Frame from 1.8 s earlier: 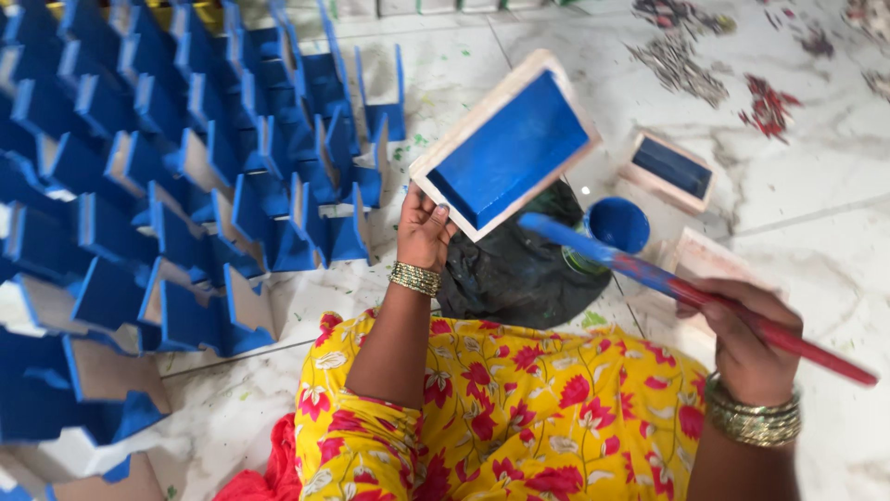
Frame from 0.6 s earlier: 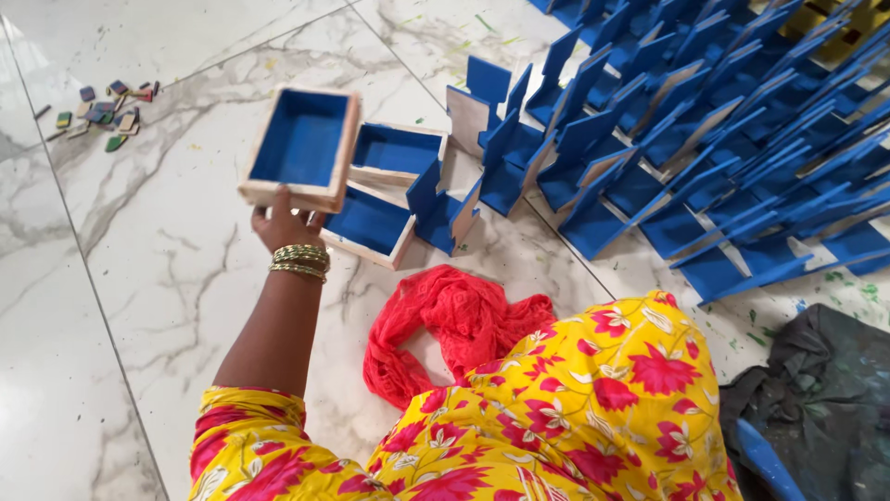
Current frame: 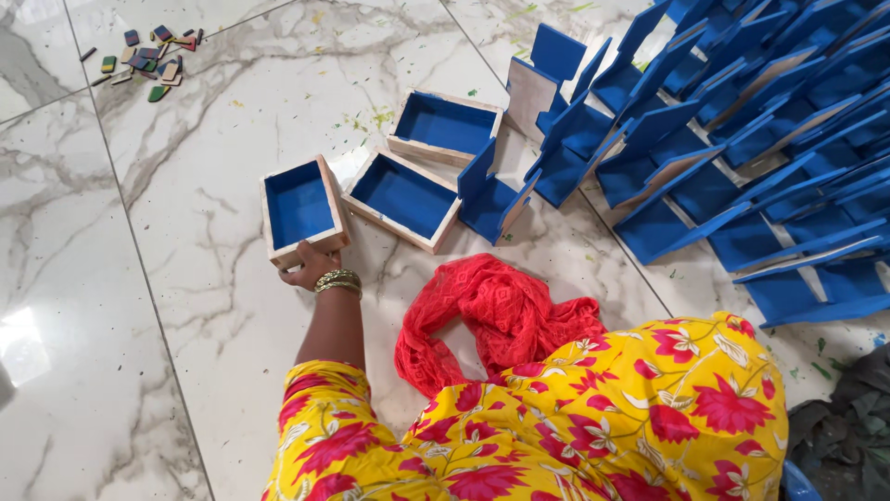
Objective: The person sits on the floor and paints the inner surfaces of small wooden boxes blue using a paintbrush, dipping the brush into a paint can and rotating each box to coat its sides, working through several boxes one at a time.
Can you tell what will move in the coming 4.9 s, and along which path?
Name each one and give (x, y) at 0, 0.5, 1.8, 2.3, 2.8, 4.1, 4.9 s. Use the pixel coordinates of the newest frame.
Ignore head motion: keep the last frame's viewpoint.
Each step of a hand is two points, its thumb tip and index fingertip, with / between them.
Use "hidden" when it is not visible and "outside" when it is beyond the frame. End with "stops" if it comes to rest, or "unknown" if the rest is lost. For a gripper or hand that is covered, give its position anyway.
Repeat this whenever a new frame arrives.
left hand: (298, 239)/(271, 265) (298, 216)/(305, 231) unknown

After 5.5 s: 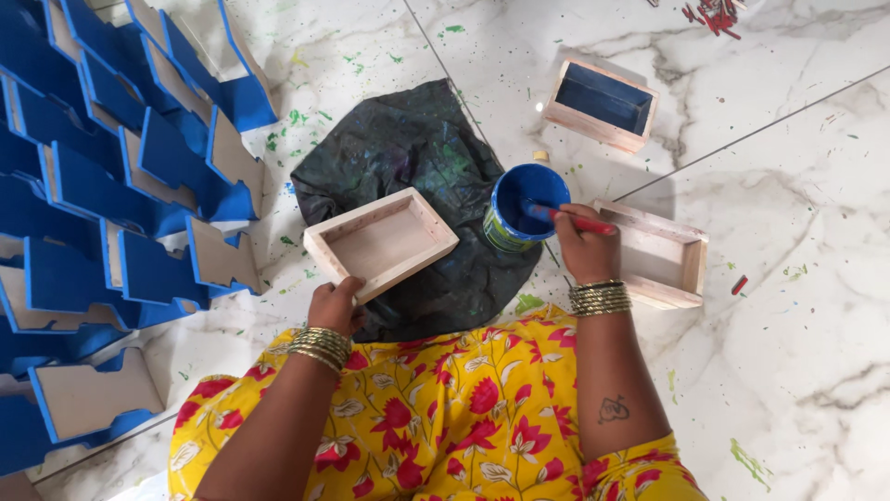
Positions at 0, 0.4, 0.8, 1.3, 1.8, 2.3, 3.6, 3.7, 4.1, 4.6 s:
red-handled paintbrush: (570, 218) (629, 215) (613, 221) (632, 219) (641, 213) (626, 224) (445, 287) (439, 288) (425, 296) (420, 300)
small pale wooden box: (381, 245) (387, 242) (396, 239) stops
left hand: (360, 279)/(356, 290) (379, 270)/(364, 277) (392, 272)/(364, 260) (404, 265)/(373, 251) (409, 270)/(374, 249) (396, 259)/(378, 248) (391, 265)/(376, 247) (390, 265)/(376, 248) (387, 267)/(370, 253) (385, 264)/(362, 245)
right hand: (564, 214)/(566, 209) (640, 210)/(632, 205) (624, 213)/(618, 208) (657, 212)/(643, 207) (686, 210)/(659, 204) (669, 210)/(645, 208) (458, 312)/(447, 289) (451, 315)/(439, 292) (440, 326)/(423, 308) (432, 328)/(417, 311)

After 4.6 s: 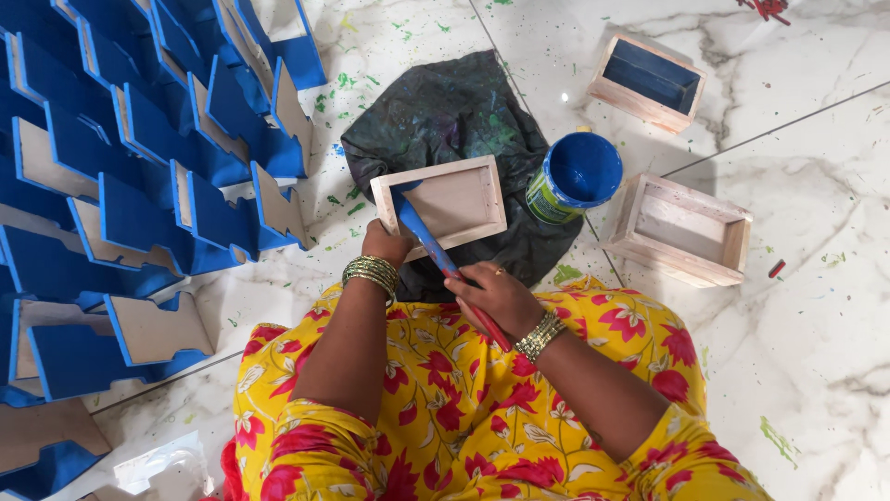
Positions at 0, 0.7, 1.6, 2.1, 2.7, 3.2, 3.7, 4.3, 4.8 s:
red-handled paintbrush: (451, 271) (489, 245) (494, 231) (501, 236) (521, 250) (541, 248) (558, 240) (655, 236) (604, 197)
small pale wooden box: (439, 206) (439, 205) (442, 202) (450, 202) (455, 202) (464, 203) (465, 206) (458, 202) (452, 202)
left hand: (415, 236)/(392, 218) (416, 234)/(391, 214) (422, 232)/(397, 209) (430, 234)/(405, 204) (431, 237)/(405, 202) (430, 240)/(406, 201) (427, 233)/(407, 193) (425, 237)/(403, 191) (418, 237)/(397, 186)
right hand: (461, 299)/(448, 282) (487, 269)/(482, 243) (486, 250)/(491, 227) (495, 250)/(500, 233) (516, 255)/(521, 238) (540, 252)/(539, 241) (564, 245)/(556, 233) (651, 239)/(641, 226) (604, 188)/(602, 183)

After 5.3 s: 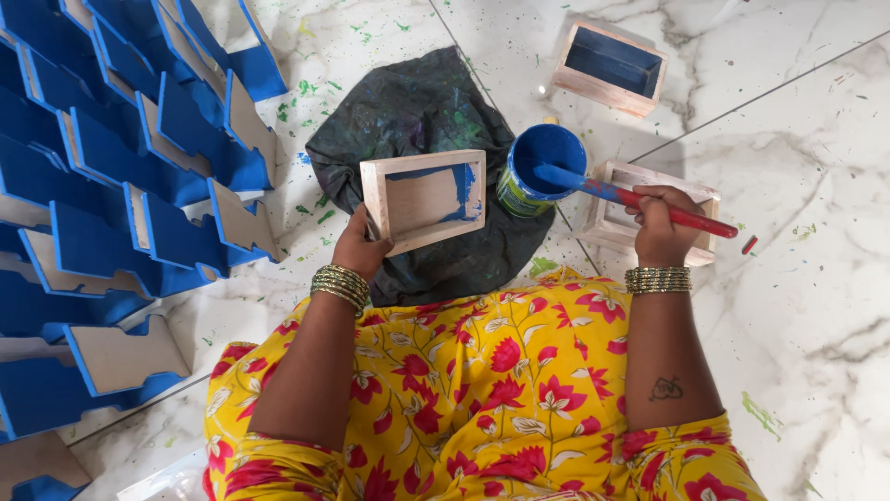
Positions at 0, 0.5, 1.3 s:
red-handled paintbrush: (634, 202) (639, 206) (530, 222)
left hand: (397, 238)/(373, 190) (404, 235)/(386, 199) (402, 241)/(378, 212)
right hand: (651, 197)/(640, 189) (655, 202)/(645, 193) (563, 219)/(547, 211)

